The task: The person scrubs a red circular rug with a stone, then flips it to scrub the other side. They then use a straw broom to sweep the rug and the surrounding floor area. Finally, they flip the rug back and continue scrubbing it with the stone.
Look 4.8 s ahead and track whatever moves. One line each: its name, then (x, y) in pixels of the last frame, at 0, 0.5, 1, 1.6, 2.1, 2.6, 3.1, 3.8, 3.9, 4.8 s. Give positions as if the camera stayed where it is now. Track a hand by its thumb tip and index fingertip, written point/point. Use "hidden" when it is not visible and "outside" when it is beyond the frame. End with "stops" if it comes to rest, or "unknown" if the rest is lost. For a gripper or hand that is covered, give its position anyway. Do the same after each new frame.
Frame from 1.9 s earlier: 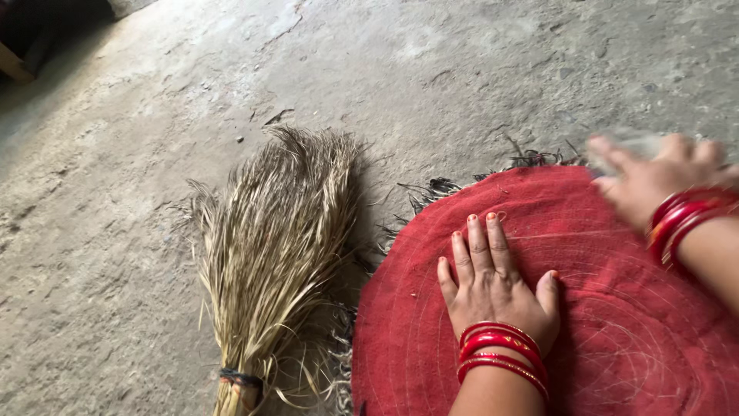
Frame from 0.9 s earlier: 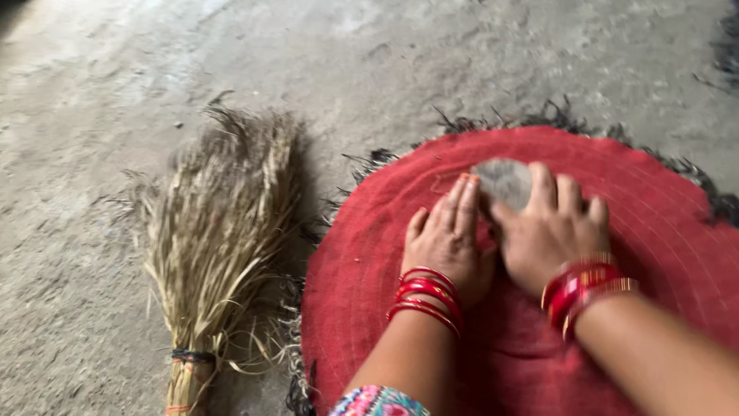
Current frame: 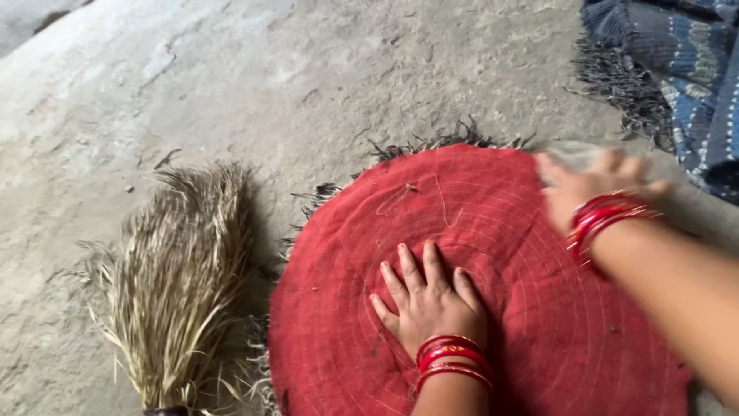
round red rug with shaggy dark side: (473, 306) (469, 293) (460, 305) (473, 307) (481, 331) (480, 323) (491, 326) (495, 321) (498, 316) (494, 296)
grey oval scrub brush: (583, 162) (504, 213) (491, 260) (514, 252) (702, 278) (550, 354) (517, 394) (535, 395) (567, 374) outside
left hand: (458, 274)/(424, 241) (444, 274)/(441, 229) (449, 268)/(438, 231) (471, 274)/(453, 245) (531, 343)/(465, 291) (491, 364)/(477, 306) (495, 340)/(474, 302) (505, 339)/(469, 298) (512, 343)/(472, 298) outside/(606, 403)
right hand: (545, 189)/(539, 153) (499, 250)/(480, 213) (483, 295)/(461, 247) (500, 286)/(494, 235) (634, 285)/(714, 236) (558, 392)/(524, 326) outside/(534, 407) outside/(533, 358) (556, 409)/(579, 338) (604, 377)/(565, 311)

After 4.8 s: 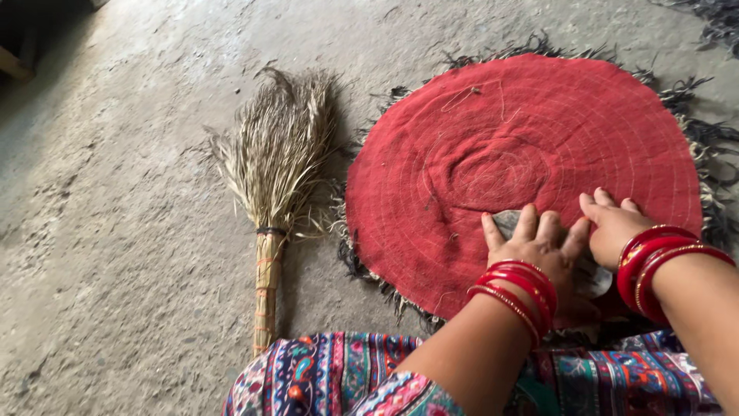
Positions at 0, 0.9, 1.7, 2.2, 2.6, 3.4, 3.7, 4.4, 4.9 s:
round red rug with shaggy dark side: (522, 185) (521, 186) (517, 171) (501, 182) (493, 188) (476, 168) (475, 168) (487, 167) (491, 167)
grey oval scrub brush: (548, 252) (539, 241) (487, 231) (425, 206) (365, 204) (397, 150) (403, 133) (403, 104) (461, 87)
left hand: (599, 321)/(585, 216) (580, 257)/(506, 203) (510, 252)/(503, 201) (435, 214)/(428, 204) (388, 223)/(369, 184) (408, 155)/(410, 147) (412, 148)/(415, 130) (413, 112)/(416, 98) (466, 106)/(477, 88)
right hand: (609, 241)/(584, 195) (564, 267)/(578, 195) (512, 273)/(516, 197) (510, 215)/(498, 180) (504, 219)/(486, 179) (514, 170)/(513, 134) (510, 172)/(527, 131) (501, 169)/(533, 124) (497, 173)/(522, 133)

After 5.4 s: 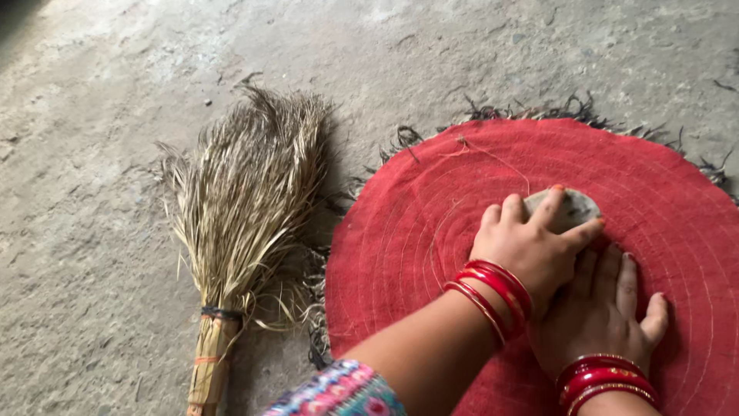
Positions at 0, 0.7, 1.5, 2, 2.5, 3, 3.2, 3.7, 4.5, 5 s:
round red rug with shaggy dark side: (543, 289) (541, 282) (530, 279) (545, 288) (588, 329) (623, 362) (631, 404) outside outside (605, 349)
grey oval scrub brush: (563, 210) (493, 213) (336, 200) (406, 290) outside outside outside outside (304, 246) (304, 246)
left hand: (570, 250)/(594, 216) (501, 255)/(517, 216) (369, 224)/(356, 181) (429, 331)/(430, 291) outside outside outside unknown
right hand: (544, 289)/(593, 241) (557, 288)/(594, 242) (546, 286)/(581, 242) (543, 366)/(557, 273) outside outside outside unknown

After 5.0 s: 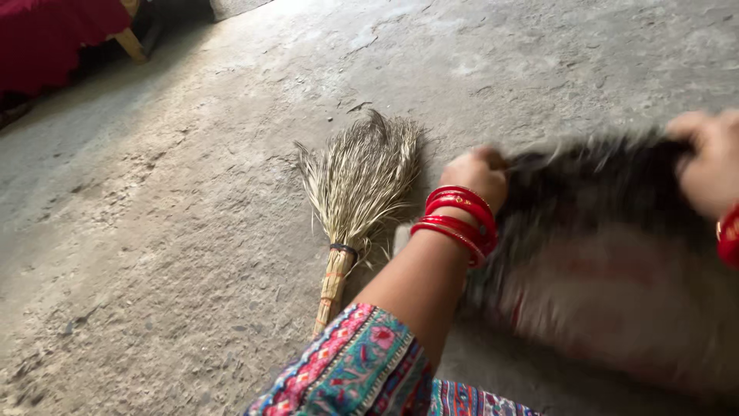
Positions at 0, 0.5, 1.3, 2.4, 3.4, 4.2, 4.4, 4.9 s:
round red rug with shaggy dark side: (600, 266) (586, 216) (592, 219) (583, 259) (505, 217) (483, 206) (487, 208) (511, 215)
grey oval scrub brush: (403, 239) (403, 239) (403, 239) (403, 239) (403, 239) (368, 163) (374, 165) (377, 147)
left hand: (503, 175)/(505, 163) (497, 266)/(471, 253) (531, 271)/(502, 262) (437, 302)/(438, 279) (417, 228)/(378, 192) (433, 209)/(428, 182) (436, 214)/(428, 195) (444, 176)/(425, 182)
right hand: (660, 154)/(666, 133) (557, 319)/(551, 240) (561, 300)/(574, 239) (517, 351)/(498, 297) (424, 270)/(428, 232) (443, 233)/(451, 183) (447, 239)/(442, 187) (440, 237)/(451, 175)

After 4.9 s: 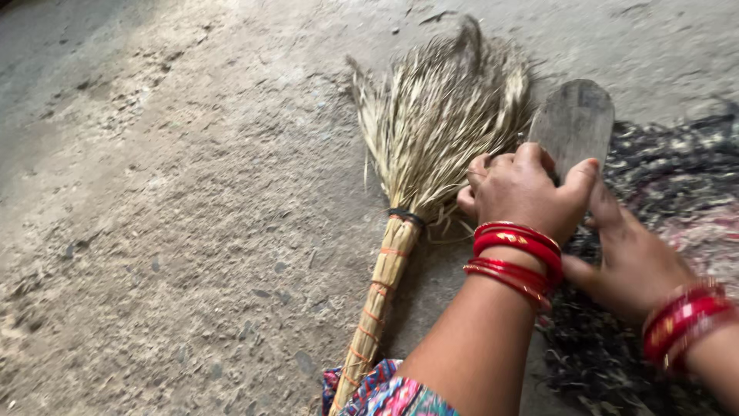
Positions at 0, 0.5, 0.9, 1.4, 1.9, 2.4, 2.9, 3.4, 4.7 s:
round red rug with shaggy dark side: (681, 243) (681, 243) outside outside (721, 277) (721, 264) (704, 256) (701, 259) (717, 265)
grey oval scrub brush: (572, 133) (602, 269) (653, 257) (525, 221) (575, 225) (587, 194) (666, 194) (688, 199) (700, 137)
left hand: (590, 170)/(542, 171) (621, 320)/(557, 239) (671, 327)/(622, 208) (554, 264)/(534, 193) (580, 281)/(584, 214) (588, 237)/(596, 186) (680, 240)/(679, 191) (691, 253)/(700, 199) (718, 164)/(716, 126)
right hand: (549, 260)/(587, 164) (679, 360)/(683, 294) (657, 349)/(697, 293) (687, 325)/(685, 281) (675, 283)/(703, 237) (671, 264)/(697, 230) (696, 243)/(725, 201) (705, 234)/(738, 191) (697, 239)/outside

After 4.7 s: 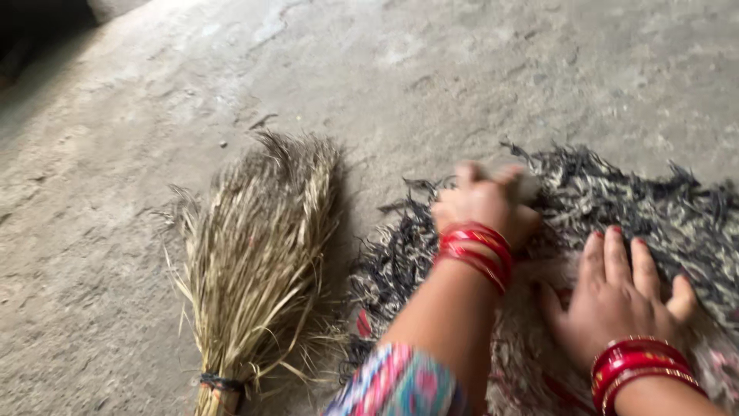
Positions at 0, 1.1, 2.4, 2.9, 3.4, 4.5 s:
round red rug with shaggy dark side: (566, 318) (570, 321) (578, 312) (587, 323) (578, 324) (593, 345)
grey oval scrub brush: (508, 188) (565, 212) (552, 187) (559, 187) (579, 204) outside
left hand: (526, 216)/(518, 176) (529, 234)/(516, 208) (551, 250)/(486, 206) (547, 246)/(496, 199) (570, 261)/(544, 190) (641, 287)/(599, 238)
right hand: (547, 286)/(602, 234) (606, 260)/(626, 204) (534, 215)/(525, 172) (543, 224)/(538, 173) (582, 230)/(570, 200) outside/(730, 143)

